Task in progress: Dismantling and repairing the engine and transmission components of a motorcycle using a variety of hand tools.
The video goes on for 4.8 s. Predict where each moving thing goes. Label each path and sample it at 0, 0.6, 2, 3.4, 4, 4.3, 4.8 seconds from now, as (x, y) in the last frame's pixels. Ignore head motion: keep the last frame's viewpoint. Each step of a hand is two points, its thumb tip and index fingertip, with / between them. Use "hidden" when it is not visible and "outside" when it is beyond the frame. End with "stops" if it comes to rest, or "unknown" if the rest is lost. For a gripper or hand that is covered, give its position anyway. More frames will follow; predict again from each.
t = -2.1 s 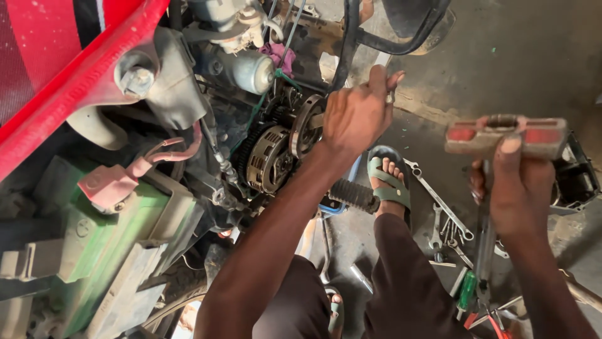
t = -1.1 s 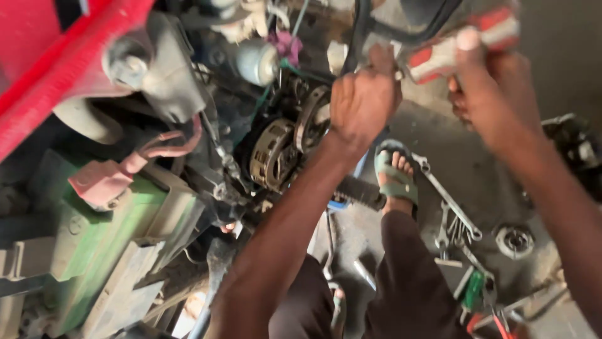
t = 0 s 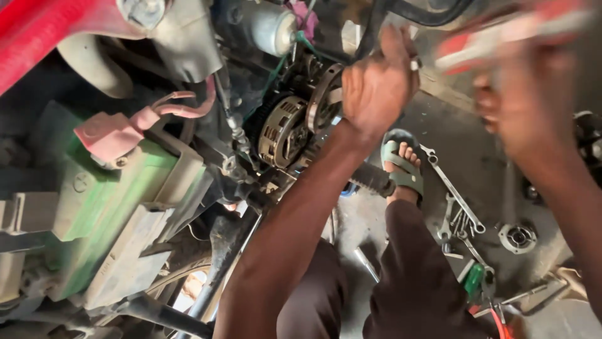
red-headed hammer with metal handle: (513, 49) (501, 51) (500, 53) (532, 51) (566, 145) (546, 149) (531, 85)
flat steel chisel: (342, 93) (335, 93) (341, 99) (362, 90) (356, 109) (364, 99) (361, 98)
left hand: (410, 42)/(395, 42) (403, 48)/(387, 33) (402, 63)/(394, 46) (391, 56)/(379, 45) (423, 102)/(417, 83) (436, 83)/(429, 57) (425, 70)/(415, 49)
right hand: (496, 27)/(475, 76) (492, 67)/(483, 80) (506, 57)/(496, 76) (544, 36)/(495, 85) (601, 120)/(540, 121) (569, 128)/(522, 130) (586, 62)/(513, 101)

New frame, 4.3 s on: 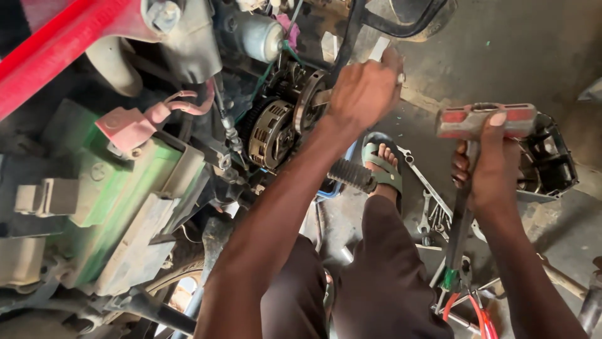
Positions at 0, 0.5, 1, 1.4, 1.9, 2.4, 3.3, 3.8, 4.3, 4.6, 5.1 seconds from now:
red-headed hammer with metal handle: (483, 132) (469, 78) (463, 63) (477, 117) (489, 306) outside outside outside outside outside hidden
flat steel chisel: (331, 96) (328, 95) (324, 99) (330, 128) (306, 154) (306, 162) (293, 162) (295, 167) (298, 174) (352, 194) (432, 225)
left hand: (395, 80)/(387, 56) (384, 68)/(375, 48) (380, 58)/(365, 50) (393, 100)/(378, 90) (351, 137)/(348, 136) (342, 145)/(334, 112) (340, 135)/(330, 97) (336, 144)/(328, 118) (343, 140)/(328, 114) (388, 195)/(392, 187) (405, 141)/(424, 79)
right hand: (503, 115)/(468, 119) (512, 57)/(458, 94) (463, 50)/(433, 93) (497, 106)/(456, 111) (481, 260)/(455, 264) (477, 286)/(455, 299) outside unknown

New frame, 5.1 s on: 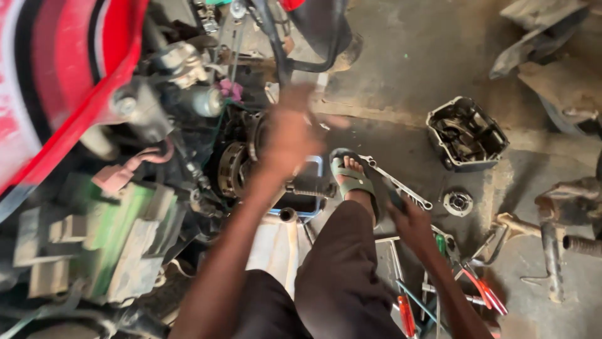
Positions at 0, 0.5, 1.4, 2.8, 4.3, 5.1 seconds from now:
left hand: (321, 135)/(316, 87) (260, 105)/(256, 105) (254, 105)/(252, 105) (255, 105)/(253, 105) (254, 108)/(252, 108) (255, 104)/(251, 103)
right hand: (390, 207)/(392, 207) (403, 216)/(408, 217) (254, 138)/(252, 121) (255, 138)/(256, 125) (256, 139)/(255, 125) (371, 162)/(373, 149)

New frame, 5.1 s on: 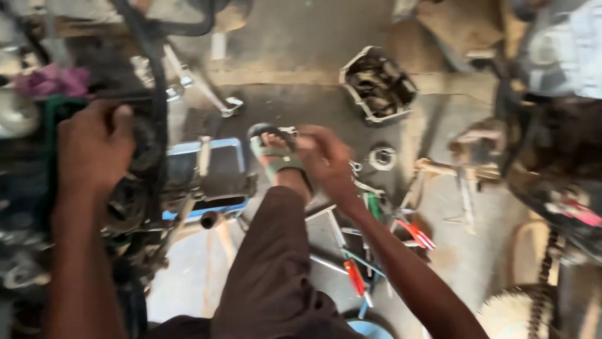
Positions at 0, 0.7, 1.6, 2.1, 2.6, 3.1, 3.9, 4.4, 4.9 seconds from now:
flat steel chisel: hidden (360, 233) (361, 249) (361, 249) (361, 249) (361, 249) (361, 249) (361, 249) hidden
red-handled pliers: (404, 228) (404, 228) (404, 228) (399, 222) (392, 229) (290, 180) (123, 156) (106, 151) (106, 145)
left hand: (124, 108)/(120, 107) (124, 116)/(108, 108) (125, 114)/(110, 112) (126, 122)/(110, 108) (97, 106)/(116, 109) (278, 179)/(275, 160) (204, 160)/(210, 161) (196, 149)/(200, 150) (194, 144)/(200, 147)
right hand: (303, 148)/(302, 132) (382, 239)/(392, 228) (380, 233)/(381, 230) (402, 240)/(411, 230) (389, 237)/(398, 239) (331, 174)/(332, 172) (188, 139)/(195, 145) (196, 118)/(195, 134) (159, 95)/(172, 129)

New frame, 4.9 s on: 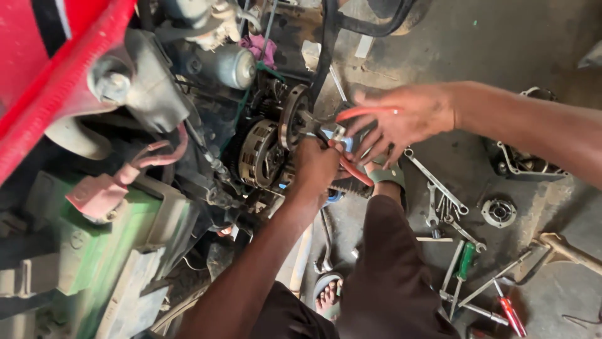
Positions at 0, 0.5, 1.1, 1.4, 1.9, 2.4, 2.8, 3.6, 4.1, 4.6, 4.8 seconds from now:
red-handled pliers: (342, 137) (340, 132) (329, 142) (333, 134) (331, 132) (333, 131) (335, 124) (330, 131) (335, 132) (329, 133) (333, 131)
left hand: (341, 142)/(345, 147) (344, 135)/(348, 141) (341, 139)/(344, 132) (340, 140)/(348, 132) (335, 132)/(341, 133) (335, 131)/(343, 132) (344, 132)/(351, 130) (335, 138)/(342, 135) (338, 136)/(344, 132) stops
right hand: (357, 98)/(333, 123) (350, 105)/(331, 137) (339, 169)/(322, 122) (344, 143)/(347, 156) (336, 129)/(327, 126) (341, 143)/(346, 154) (363, 149)/(340, 130) (327, 140)/(338, 153) (337, 145)/(333, 147) (335, 154)/(327, 149) (334, 143)/(330, 146)

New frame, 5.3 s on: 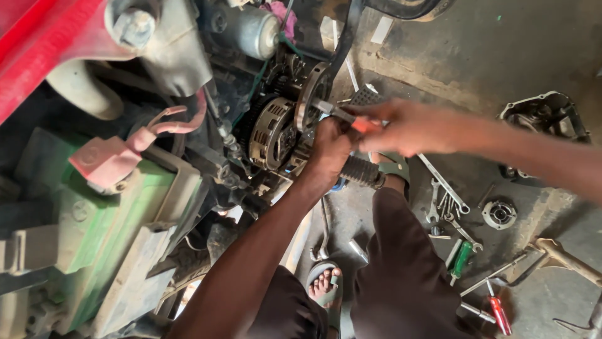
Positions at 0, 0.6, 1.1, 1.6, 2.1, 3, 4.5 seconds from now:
red-handled pliers: (356, 121) (376, 158) (373, 188) (370, 190) (369, 192) (358, 137) (366, 110)
left hand: (365, 127)/(370, 119) (379, 147)/(387, 145) (367, 175)/(375, 180) (365, 176)/(372, 182) (365, 176)/(372, 178) (355, 139)/(356, 141) (353, 116)/(374, 118)
right hand: (361, 149)/(349, 118) (365, 132)/(368, 110) (322, 104)/(325, 109) (320, 111)/(328, 102) (318, 110)/(325, 98) (385, 136)/(370, 134) (382, 113)/(373, 117)

